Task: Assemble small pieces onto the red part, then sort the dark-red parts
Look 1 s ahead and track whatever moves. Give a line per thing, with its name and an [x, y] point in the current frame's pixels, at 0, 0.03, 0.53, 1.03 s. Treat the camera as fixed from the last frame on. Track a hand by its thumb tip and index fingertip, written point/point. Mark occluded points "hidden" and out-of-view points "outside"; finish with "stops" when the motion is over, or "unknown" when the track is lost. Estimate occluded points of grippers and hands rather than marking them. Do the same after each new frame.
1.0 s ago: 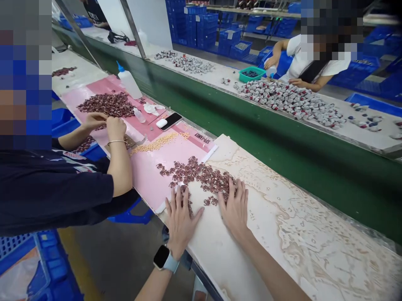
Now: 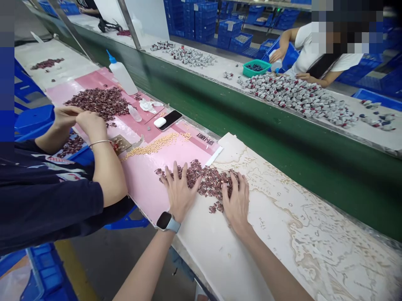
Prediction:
pile of small dark-red parts: [207, 181] [208, 180] [220, 178] [242, 187]
left hand: [199, 177]/[187, 163] [200, 176]/[188, 162] [222, 181]/[222, 173] [253, 185]/[248, 180]
right hand: [225, 183]/[230, 171] [225, 183]/[230, 171] [228, 179]/[225, 171] [253, 184]/[244, 178]

